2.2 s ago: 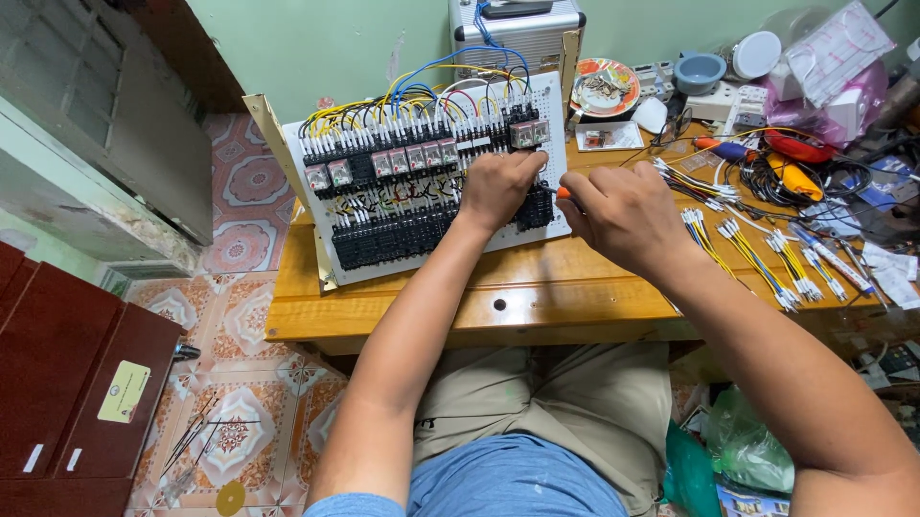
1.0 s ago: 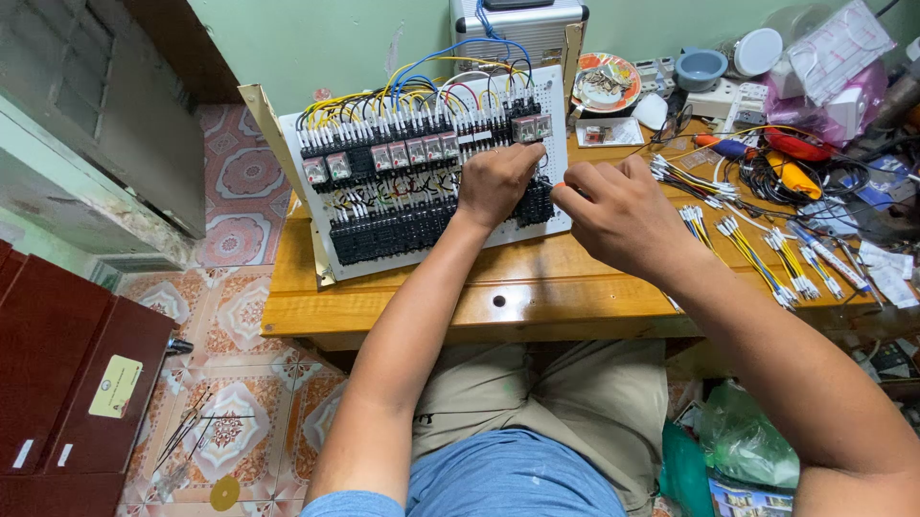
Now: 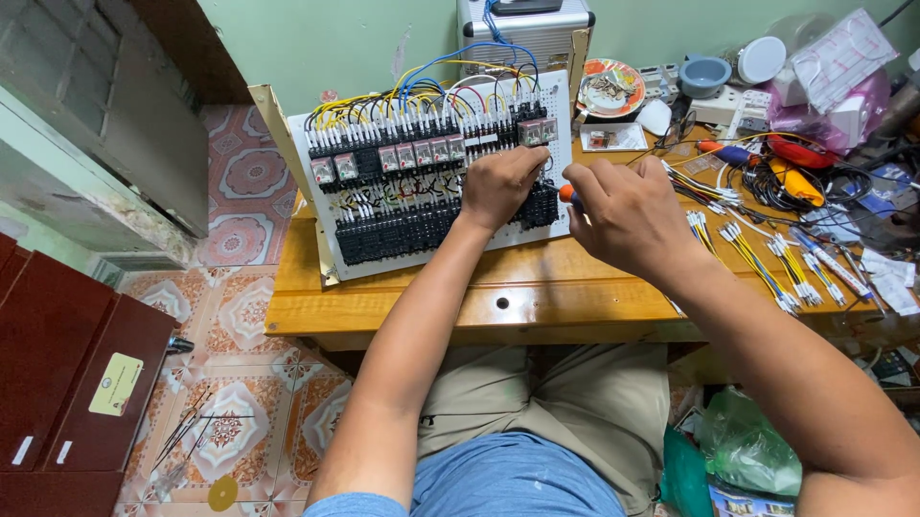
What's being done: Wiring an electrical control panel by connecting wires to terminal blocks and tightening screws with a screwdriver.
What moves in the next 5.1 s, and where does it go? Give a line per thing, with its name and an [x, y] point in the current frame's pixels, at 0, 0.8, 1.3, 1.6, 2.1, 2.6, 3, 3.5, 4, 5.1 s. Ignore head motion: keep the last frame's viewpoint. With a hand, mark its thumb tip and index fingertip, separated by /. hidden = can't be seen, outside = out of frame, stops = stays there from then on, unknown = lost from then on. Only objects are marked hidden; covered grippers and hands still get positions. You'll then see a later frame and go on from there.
orange and blue screwdriver: [575, 197] [574, 198] [573, 201] [570, 201] [570, 204] [568, 203] [569, 204] [594, 210] [577, 267] [572, 281]
short black wire with white ferrules: [551, 162] [550, 164] [550, 163] [550, 163] [550, 163] [550, 163] [551, 163] [548, 164] [531, 237] [531, 239]
left hand: [542, 157]/[548, 156] [542, 158]/[546, 157] [543, 158]/[547, 158] [543, 158]/[547, 158] [542, 157]/[546, 158] [543, 157]/[546, 158] [541, 159]/[545, 158] [543, 155]/[548, 157] [539, 236]/[540, 231] [512, 236]/[511, 233]
right hand: [573, 204]/[574, 174] [566, 205]/[572, 175] [570, 210]/[568, 179] [568, 206]/[568, 186] [564, 206]/[573, 196] [570, 207]/[576, 200] [569, 211]/[574, 201] [582, 205]/[591, 199] [551, 235]/[546, 230] [547, 252]/[550, 252]

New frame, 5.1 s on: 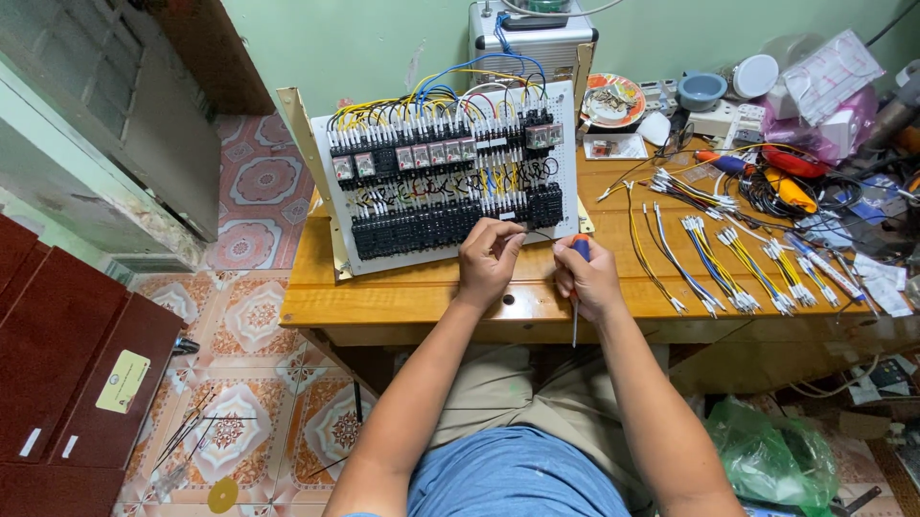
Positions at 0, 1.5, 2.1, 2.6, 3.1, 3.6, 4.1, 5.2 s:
short black wire with white ferrules: [539, 234] [525, 267] [527, 264] [526, 266] [521, 264] stops
left hand: [521, 231]/[521, 227] [507, 246]/[508, 252] [505, 243]/[504, 247] [520, 256]/[514, 253] [516, 254]/[510, 255] [516, 254]/[510, 254] [516, 255]/[510, 255] [527, 264]/[524, 261]
right hand: [554, 248]/[557, 248] [544, 278]/[544, 284] [544, 273]/[545, 278] [542, 270]/[542, 277] [536, 276]/[538, 280] stops

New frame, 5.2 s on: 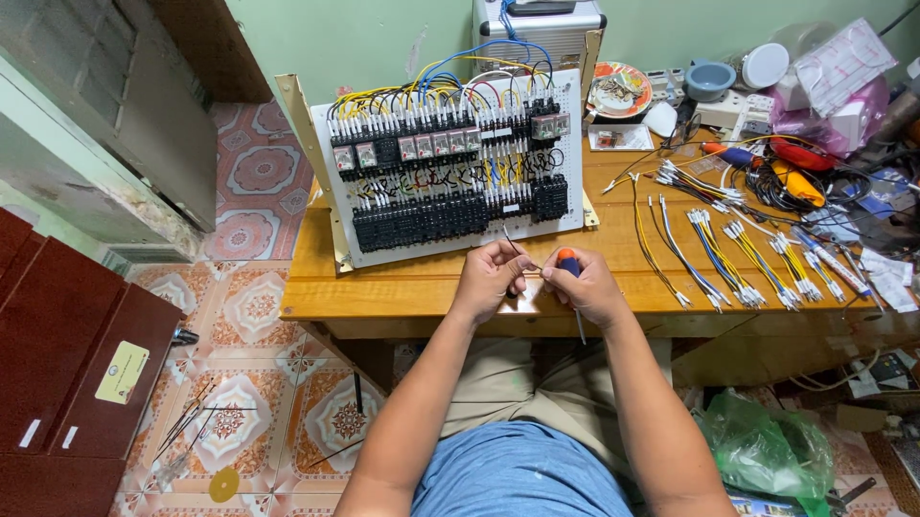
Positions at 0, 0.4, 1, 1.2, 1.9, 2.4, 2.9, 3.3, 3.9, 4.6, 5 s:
orange and blue screwdriver: [572, 281] [569, 284] [569, 283] [569, 283] [567, 283] [572, 279] [572, 280] [570, 281] [567, 286] [568, 273] [688, 257]
short black wire with white ferrules: [523, 256] [519, 253] [525, 259] [525, 260] [520, 264] [524, 252] [526, 251] [520, 258] [514, 265] [524, 261] [654, 261]
left hand: [532, 258]/[529, 254] [527, 252]/[524, 251] [527, 255]/[524, 251] [524, 248]/[523, 248] [504, 243]/[508, 251] [512, 245]/[506, 240] [522, 256]/[514, 240] [497, 239]/[502, 247] [488, 232]/[493, 250] [492, 234]/[497, 248] [523, 250]/[520, 251]
right hand: [541, 271]/[544, 276] [534, 275]/[537, 277] [533, 272]/[533, 272] [533, 272]/[534, 271] [534, 274]/[536, 273] [538, 266]/[540, 267] [539, 263]/[542, 264] [537, 268]/[539, 268] [531, 278]/[533, 277] [541, 273]/[544, 271] [652, 268]/[655, 267]

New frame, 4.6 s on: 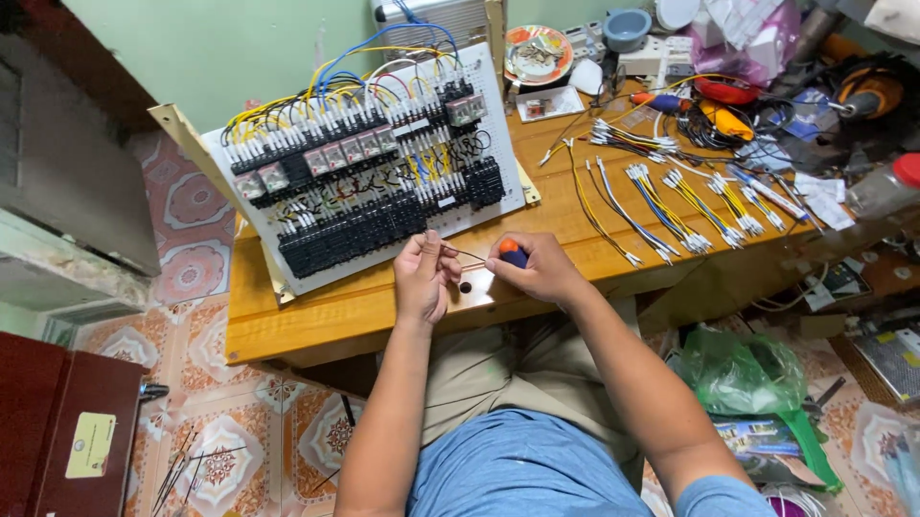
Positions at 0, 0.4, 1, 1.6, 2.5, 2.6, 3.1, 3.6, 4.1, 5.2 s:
orange and blue screwdriver: [515, 258] [627, 221] [697, 113] [677, 123] [638, 113] [614, 118] [520, 122] [502, 131] [485, 133] [481, 146]
short black wire with white ferrules: [470, 254] [595, 231] [660, 134] [644, 141] hidden hidden hidden hidden hidden hidden
left hand: [433, 231]/[442, 244] [466, 243]/[465, 244] [472, 247]/[472, 250] [473, 248]/[472, 251] [474, 245]/[471, 246] [480, 237]/[475, 234] [466, 157]/[477, 146] [470, 155]/[481, 143] [471, 154]/[477, 148] [469, 157]/[478, 153]
right hand: [488, 264]/[490, 261] [595, 238]/[598, 237] [673, 126]/[674, 126] [662, 139]/[661, 134] [620, 135]/[626, 99] [598, 134]/[605, 104] [517, 133]/[524, 115] [503, 143]/[496, 134] [491, 129]/[491, 119] [485, 148]/[492, 133]

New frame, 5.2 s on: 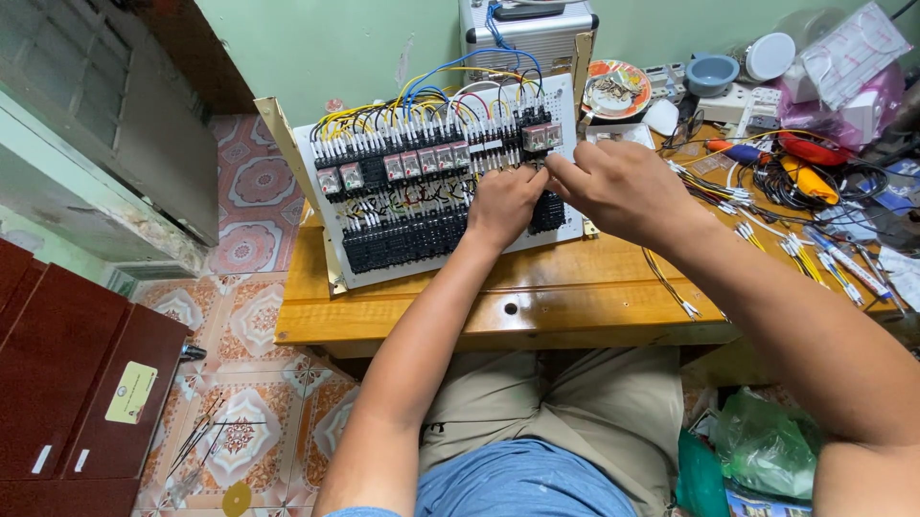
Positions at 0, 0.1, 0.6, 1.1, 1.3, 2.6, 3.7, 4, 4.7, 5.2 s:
orange and blue screwdriver: [552, 178] [552, 180] [554, 175] [557, 169] [554, 166] [558, 163] [562, 164] [585, 171] [588, 193] [564, 206]
left hand: [532, 184]/[542, 181] [531, 184]/[541, 182] [530, 185]/[543, 181] [539, 184]/[545, 180] [546, 182]/[542, 184] [534, 181]/[538, 170] [533, 177]/[540, 173] [532, 177]/[541, 173] [540, 179]/[551, 173] [543, 171]/[549, 164]
right hand: [556, 180]/[565, 167] [551, 180]/[560, 169] [575, 174]/[565, 171] [563, 173]/[576, 167] [563, 172]/[571, 162] [561, 170]/[560, 148] [565, 166]/[564, 150] [581, 174]/[589, 160] [584, 198]/[592, 185] [568, 212]/[575, 201]

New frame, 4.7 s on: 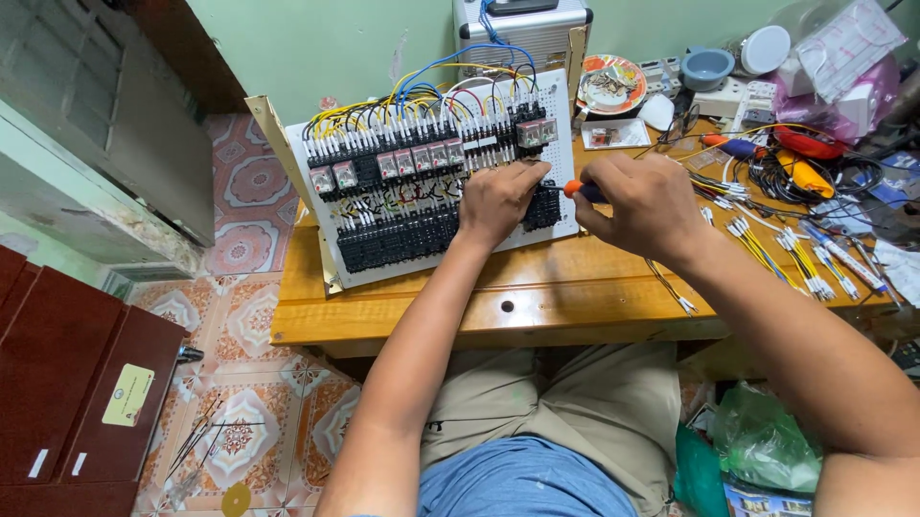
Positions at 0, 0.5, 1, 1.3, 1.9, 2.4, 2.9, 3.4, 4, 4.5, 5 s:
orange and blue screwdriver: [584, 190] [560, 203] [564, 202] [567, 201] [565, 201] [566, 199] [566, 201] [565, 200] [593, 194] [580, 279] [573, 293]
short black wire with white ferrules: [546, 175] [543, 169] [543, 173] [538, 172] [538, 174] [537, 176] [538, 177] [538, 175] [536, 172] [544, 233] [535, 237]
left hand: [536, 175]/[547, 169] [539, 167]/[545, 160] [542, 167]/[543, 162] [538, 161]/[543, 160] [538, 163]/[542, 162] [539, 164]/[542, 163] [539, 164]/[542, 163] [539, 164]/[541, 164] [538, 163]/[541, 160] [540, 228]/[552, 213] [528, 248]/[530, 230]
right hand: [580, 194]/[587, 182] [564, 208]/[570, 197] [584, 212]/[578, 202] [572, 212]/[581, 197] [566, 213]/[565, 184] [564, 207]/[569, 183] [566, 207]/[563, 180] [566, 207]/[563, 182] [580, 190]/[591, 183] [559, 228]/[552, 228] [552, 242]/[551, 248]

